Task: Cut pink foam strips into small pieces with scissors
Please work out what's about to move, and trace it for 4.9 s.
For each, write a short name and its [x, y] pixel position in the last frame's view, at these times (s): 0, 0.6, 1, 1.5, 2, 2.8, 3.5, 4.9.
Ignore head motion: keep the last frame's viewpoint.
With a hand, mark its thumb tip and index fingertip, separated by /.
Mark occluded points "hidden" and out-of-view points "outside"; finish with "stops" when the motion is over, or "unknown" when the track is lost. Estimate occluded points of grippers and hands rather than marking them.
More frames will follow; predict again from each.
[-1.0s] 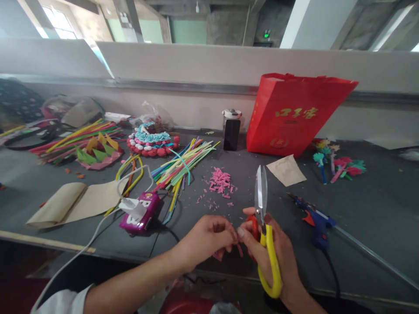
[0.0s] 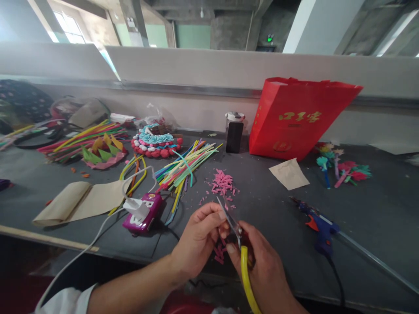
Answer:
scissors with yellow and red handles: [240, 244] [240, 244] [239, 243] [239, 244] [239, 245] [240, 247] [241, 248] [279, 228]
left hand: [227, 214]/[224, 220] [225, 210]/[222, 217] [225, 210]/[222, 218] [223, 212]/[223, 217] [224, 214]/[222, 220] [224, 214]/[224, 220] [227, 218]/[226, 224] [217, 202]/[218, 199]
right hand: [232, 244]/[235, 227] [232, 245]/[235, 229] [232, 244]/[236, 229] [232, 244]/[234, 230] [231, 247]/[232, 233] [230, 250]/[232, 233] [230, 250]/[231, 242] [264, 221]/[261, 216]

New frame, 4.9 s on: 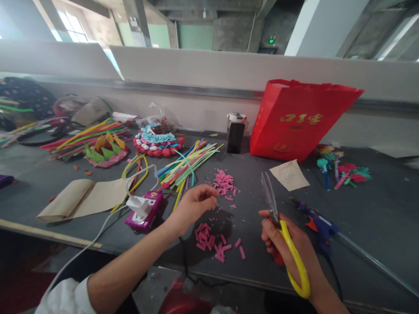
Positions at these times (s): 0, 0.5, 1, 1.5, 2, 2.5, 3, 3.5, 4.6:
scissors with yellow and red handles: [280, 228] [268, 231] [253, 228] [255, 231] [264, 227] [262, 220] [260, 224] [242, 234] [242, 236]
small pink foam strip: hidden hidden hidden [237, 226] [242, 231] [242, 227] [233, 215] [224, 201] [224, 205]
left hand: [219, 201]/[220, 198] [240, 246]/[241, 244] [240, 248]/[239, 249] [234, 223]/[232, 229] [244, 228]/[238, 234] [242, 224]/[236, 230] [237, 219]/[233, 221] [225, 205]/[222, 206] [231, 213]/[226, 214]
right hand: [264, 221]/[261, 216] [255, 229]/[254, 219] [241, 230]/[244, 217] [240, 230]/[243, 216] [244, 228]/[247, 211] [246, 221]/[248, 209] [247, 221]/[249, 212] [238, 236]/[241, 219] [239, 237]/[242, 225]

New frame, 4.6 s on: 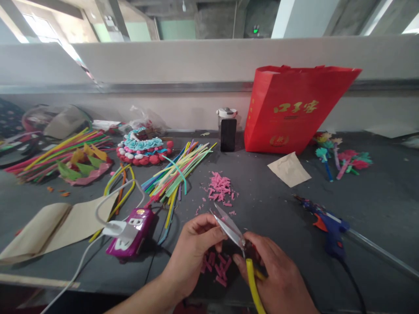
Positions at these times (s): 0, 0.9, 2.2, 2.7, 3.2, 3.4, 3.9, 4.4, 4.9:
scissors with yellow and red handles: [245, 254] [246, 256] [251, 258] [247, 260] [248, 261] [249, 262] [249, 263] [257, 259] [261, 248]
small pink foam strip: [221, 222] [220, 223] [217, 218] [222, 225] [225, 225] [225, 225] [224, 226] [223, 226] [229, 231]
left hand: [229, 231]/[225, 232] [230, 234]/[227, 238] [225, 230]/[220, 232] [229, 235]/[225, 235] [230, 236]/[225, 236] [229, 236]/[225, 236] [230, 236]/[225, 236] [228, 234]/[222, 235] [235, 238]/[229, 239]
right hand: [243, 255]/[244, 240] [241, 257]/[243, 239] [242, 261]/[247, 241] [240, 263]/[246, 243] [240, 267]/[245, 245] [240, 268]/[246, 245] [242, 270]/[245, 245] [246, 262]/[250, 243] [243, 251]/[244, 238]

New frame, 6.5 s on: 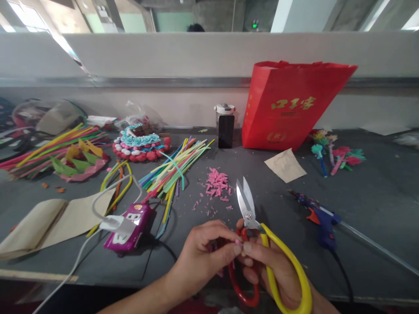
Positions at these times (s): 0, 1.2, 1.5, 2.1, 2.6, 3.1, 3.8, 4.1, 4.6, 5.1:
scissors with yellow and red handles: [256, 235] [261, 238] [261, 234] [266, 231] [261, 241] [265, 231] [246, 248] [239, 251] stops
small pink foam strip: [242, 249] [237, 243] [238, 242] [233, 241] [236, 244] [240, 246] [215, 214] stops
left hand: [242, 248]/[245, 249] [244, 245]/[233, 250] [243, 245]/[238, 245] [238, 245]/[233, 247] [232, 256]/[235, 260] [240, 249]/[235, 254] [216, 218]/[214, 221] [218, 221]/[215, 227] stops
right hand: [243, 242]/[237, 225] [233, 248]/[239, 228] [242, 244]/[241, 223] [244, 236]/[248, 219] [244, 243]/[242, 227] [244, 235]/[246, 218] [232, 255]/[240, 230] [228, 253]/[234, 231] stops

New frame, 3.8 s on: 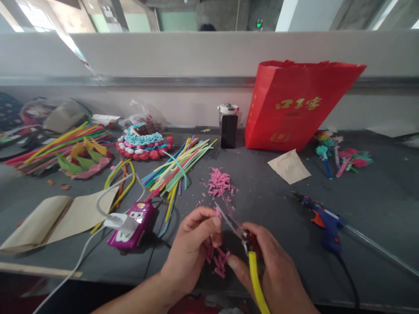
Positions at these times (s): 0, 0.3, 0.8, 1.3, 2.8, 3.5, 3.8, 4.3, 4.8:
scissors with yellow and red handles: [249, 249] [242, 252] stops
left hand: [219, 218]/[217, 221] [221, 221]/[218, 227] [221, 222]/[219, 226] [221, 222]/[219, 227] [222, 224]/[220, 229] stops
right hand: [235, 256]/[243, 230] [231, 254]/[237, 232] [233, 252]/[237, 235] [232, 254]/[238, 233] [233, 257]/[239, 235] [233, 255]/[238, 233] [233, 256]/[235, 238] stops

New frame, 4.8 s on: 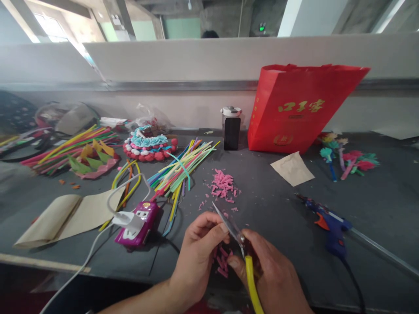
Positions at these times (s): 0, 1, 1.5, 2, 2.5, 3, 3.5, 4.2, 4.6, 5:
scissors with yellow and red handles: [245, 252] [246, 252] [247, 253] [246, 253] [246, 254] [247, 255] [264, 244] [279, 237] [278, 241] [272, 240]
small pink foam strip: [225, 219] [230, 229] [227, 225] [228, 224] [227, 222] [228, 225] [235, 232] hidden hidden hidden
left hand: [227, 224]/[224, 229] [233, 231]/[230, 238] [228, 226]/[226, 230] [228, 227]/[227, 230] [230, 229]/[229, 231] [229, 229]/[227, 231] [238, 238]/[234, 241] [220, 212]/[221, 205] [239, 267]/[245, 267] [241, 256]/[242, 262]
right hand: [237, 255]/[240, 236] [236, 254]/[239, 239] [238, 259]/[240, 237] [235, 258]/[239, 237] [236, 258]/[240, 237] [235, 261]/[238, 241] [245, 243]/[248, 232] [258, 233]/[261, 219] [260, 239]/[259, 227] [254, 237]/[253, 225]

